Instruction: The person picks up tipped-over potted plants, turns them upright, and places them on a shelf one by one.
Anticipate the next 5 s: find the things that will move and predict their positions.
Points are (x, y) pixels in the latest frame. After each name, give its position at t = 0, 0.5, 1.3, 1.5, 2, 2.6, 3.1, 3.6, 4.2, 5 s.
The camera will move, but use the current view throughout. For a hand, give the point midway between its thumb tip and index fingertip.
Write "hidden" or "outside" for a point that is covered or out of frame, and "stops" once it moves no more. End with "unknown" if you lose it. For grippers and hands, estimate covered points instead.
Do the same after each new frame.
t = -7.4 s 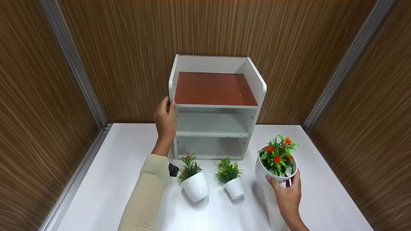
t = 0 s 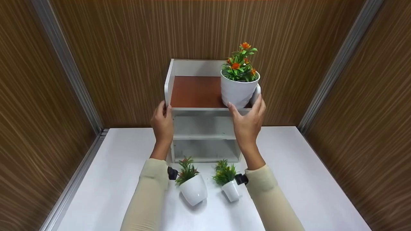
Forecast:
right hand: (248, 98) (247, 118) (247, 159) (246, 166) (243, 178) (239, 183) (238, 185) (238, 184) (237, 178) (238, 182)

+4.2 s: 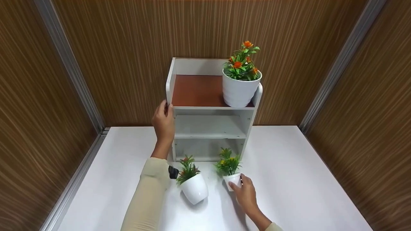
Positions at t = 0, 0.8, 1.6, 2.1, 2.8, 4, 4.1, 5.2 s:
small white pot with yellow flowers: (231, 173) (230, 176) (235, 174) (236, 176) (238, 179) (237, 178) (237, 177) (236, 151)
right hand: (238, 177) (239, 181) (241, 180) (241, 181) (241, 183) (241, 181) (241, 180) (240, 158)

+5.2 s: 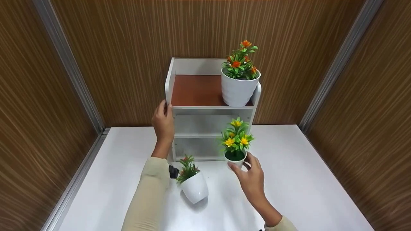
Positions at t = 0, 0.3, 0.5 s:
small white pot with yellow flowers: (236, 150) (230, 141) (228, 135)
right hand: (239, 157) (235, 147) (232, 143)

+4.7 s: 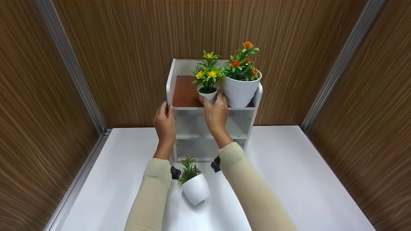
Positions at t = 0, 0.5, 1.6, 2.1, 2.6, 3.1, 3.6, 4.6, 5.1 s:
right hand: (214, 90) (210, 92) (211, 94) (215, 104) (216, 127) (212, 156) (208, 172) (205, 184) (204, 185)

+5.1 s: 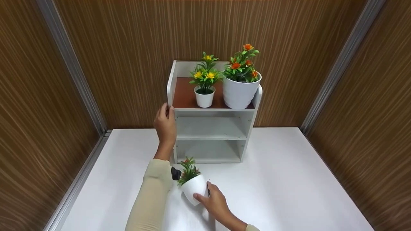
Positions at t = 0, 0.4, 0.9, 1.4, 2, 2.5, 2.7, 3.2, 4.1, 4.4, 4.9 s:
rounded white pot with pink flowers: (193, 182) (192, 182) (196, 178) (199, 175) (201, 180) (204, 183) stops
right hand: (204, 186) (203, 186) (206, 182) (209, 180) (211, 186) (213, 188) (213, 189) (212, 191) (213, 188) stops

